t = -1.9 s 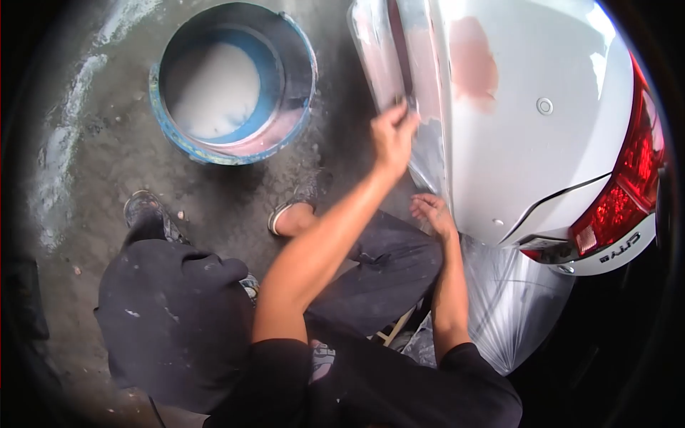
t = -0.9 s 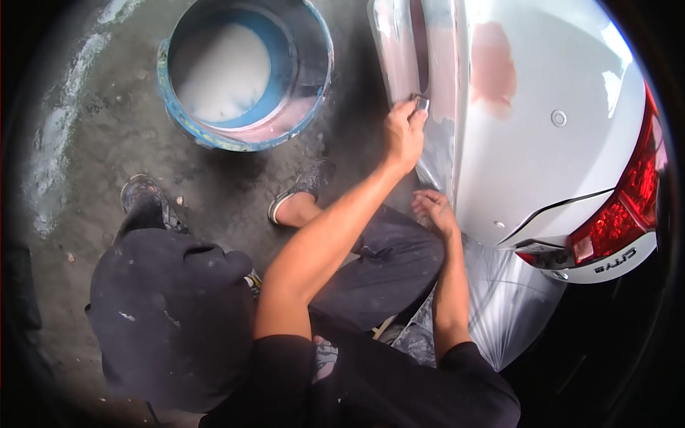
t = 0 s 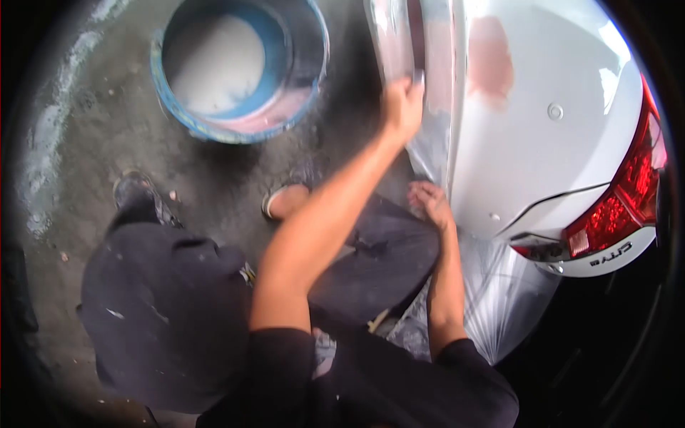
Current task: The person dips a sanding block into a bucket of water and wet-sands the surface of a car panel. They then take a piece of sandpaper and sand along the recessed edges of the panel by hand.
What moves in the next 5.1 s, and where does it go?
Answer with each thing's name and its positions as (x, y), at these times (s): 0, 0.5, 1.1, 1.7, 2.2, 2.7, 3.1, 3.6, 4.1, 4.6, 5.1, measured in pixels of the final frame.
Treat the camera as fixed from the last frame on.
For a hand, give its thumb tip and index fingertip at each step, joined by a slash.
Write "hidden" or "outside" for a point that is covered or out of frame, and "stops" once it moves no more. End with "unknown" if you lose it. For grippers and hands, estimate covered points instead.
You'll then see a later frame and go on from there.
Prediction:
blue and red sanding block wrapped in sandpaper: (416, 79) (416, 68) (417, 79) (416, 70) (418, 62) (412, 92) (413, 92) (416, 36) (418, 70) (416, 40) (419, 85)
left hand: (419, 77)/(417, 92) (418, 67)/(419, 85) (419, 75)/(418, 91) (419, 64)/(416, 81) (420, 69)/(416, 86) (415, 82)/(413, 100) (415, 88)/(413, 105) (419, 41)/(418, 60) (421, 67)/(420, 83) (419, 48)/(420, 65) (421, 81)/(418, 92)

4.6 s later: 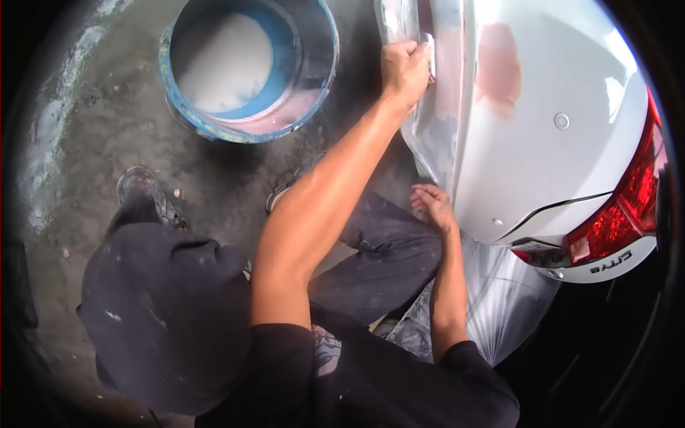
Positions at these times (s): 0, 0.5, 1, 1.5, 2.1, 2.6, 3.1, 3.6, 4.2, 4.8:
blue and red sanding block wrapped in sandpaper: (427, 45) (427, 90) (427, 77) (422, 104) (428, 97) (421, 113) (429, 87) (434, 168) (424, 187) (424, 188)
left hand: (429, 53)/(429, 70) (430, 85)/(426, 97) (429, 86)/(423, 100) (424, 99)/(420, 112) (431, 107)/(424, 109) (424, 104)/(419, 114) (428, 89)/(424, 101) (438, 171)/(425, 154) (417, 39)/(442, 43) (438, 89)/(435, 84)
right hand: (418, 189)/(413, 187) (418, 190)/(413, 187) (419, 189)/(413, 187) (418, 188)/(413, 185) (418, 194)/(412, 191) (417, 191)/(412, 188) (419, 190)/(413, 186) (420, 192)/(438, 159) (430, 197)/(428, 178) (430, 195)/(427, 180)

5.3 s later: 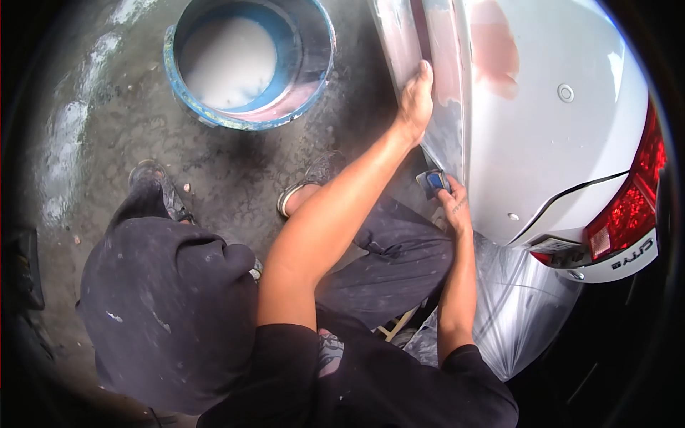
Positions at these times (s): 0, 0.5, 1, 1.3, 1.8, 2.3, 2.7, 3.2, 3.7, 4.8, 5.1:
blue and red sanding block wrapped in sandpaper: (433, 183) (432, 184) (435, 178) (447, 174) (412, 157) (379, 111) (606, 260) (529, 385) hidden outside hidden
left hand: (422, 55)/(432, 61) (408, 8)/(427, 18) (436, 72)/(437, 76) (433, 68)/(431, 78) (249, 54)/(238, 49) (284, 40)/(271, 38) unknown
right hand: (440, 190)/(435, 175) (440, 190)/(436, 175) (444, 185)/(441, 167) (455, 184)/(454, 159) (421, 176)/(418, 144) (392, 128)/(383, 95) (600, 266)/(607, 229) (534, 385)/(530, 370) unknown

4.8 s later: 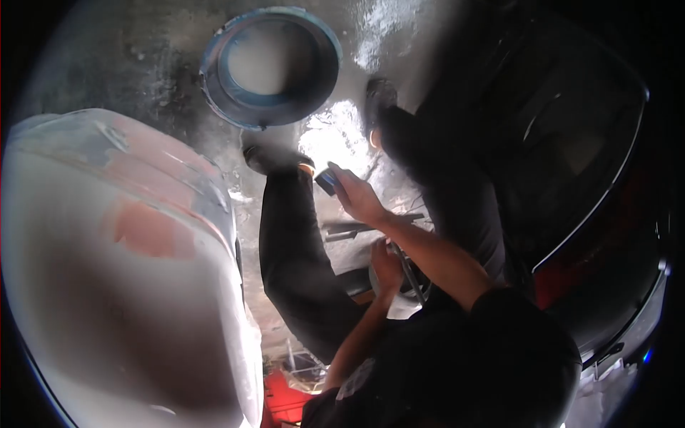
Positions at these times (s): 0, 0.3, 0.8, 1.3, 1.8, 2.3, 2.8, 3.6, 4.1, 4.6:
blue and red sanding block wrapped in sandpaper: (327, 181) (361, 270) (253, 67) outside (261, 52) (254, 96) (200, 100) (150, 148) (188, 149) (149, 150)
blue plastic bucket: (271, 68) (271, 68) (270, 67) (281, 7) (287, 33) stops
left hand: (390, 250)/(387, 237) (376, 311)/(372, 299) (285, 124)/(260, 124) (285, 56)/(258, 56) (265, 63)/(263, 52) (246, 105)/(226, 113) (201, 272)/(173, 282) (220, 323)/(191, 331) stops
right hand: (342, 187)/(338, 164) (365, 267)/(371, 246) (255, 61)/(241, 53) (272, 2)/outside (263, 40)/(241, 32) (266, 82)/(236, 78) (200, 119)/(193, 115) (163, 162)/(154, 157) (181, 143)/(170, 132) (155, 156)/(159, 161)

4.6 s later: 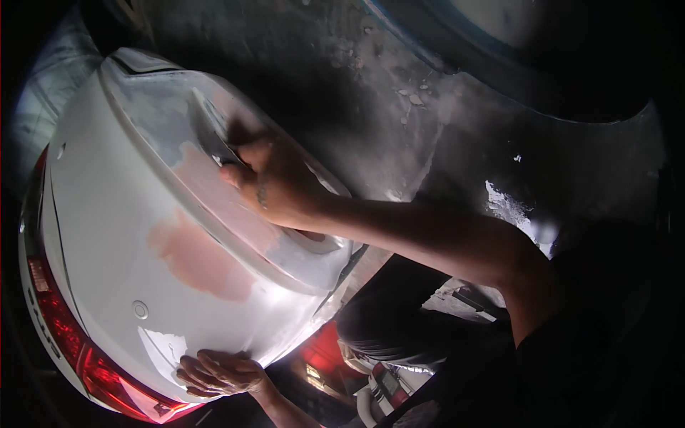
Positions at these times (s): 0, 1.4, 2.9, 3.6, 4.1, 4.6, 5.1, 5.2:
blue and red sanding block wrapped in sandpaper: (229, 163) (222, 94) (266, 186) (246, 166) (275, 190) (239, 141) (257, 164) (239, 141)
right hand: (232, 177)/(243, 180) (209, 113)/(228, 126) (269, 204)/(272, 198) (251, 193)/(251, 178) (261, 192)/(267, 194) (241, 164)/(256, 173) (248, 171)/(258, 176) (239, 161)/(251, 166)

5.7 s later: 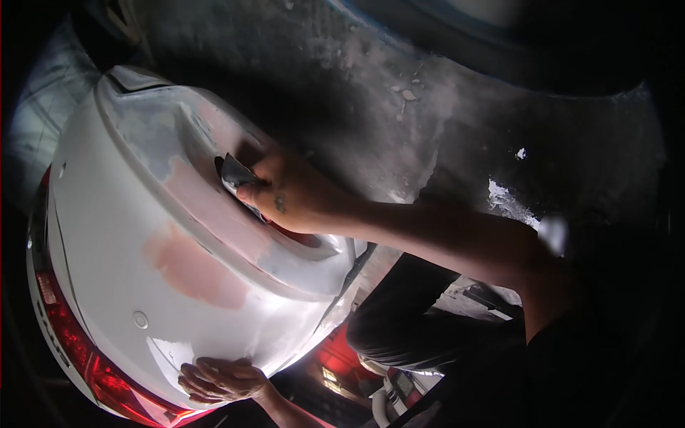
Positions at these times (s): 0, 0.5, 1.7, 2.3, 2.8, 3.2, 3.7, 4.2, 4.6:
blue and red sanding block wrapped in sandpaper: (238, 177) (215, 145) hidden hidden hidden hidden hidden hidden hidden
folded gray and yellow sandpaper: hidden hidden (179, 32) (236, 191) (234, 199) (250, 215) (217, 180) (251, 208) (233, 197)
left hand: (220, 367)/(192, 357) (221, 366)/(194, 358) (252, 349)/(229, 336) (234, 218)/(224, 209) (216, 215)/(212, 195) (191, 372)/(171, 369) (196, 379)/(171, 371) stops
right hand: (231, 180)/(248, 186) (218, 168)/(236, 176) (238, 37)/(210, 19) (253, 198)/(233, 133) (252, 194)/(230, 188) (274, 219)/(253, 201) (240, 204)/(229, 184) (262, 215)/(244, 197) (246, 207)/(231, 194)

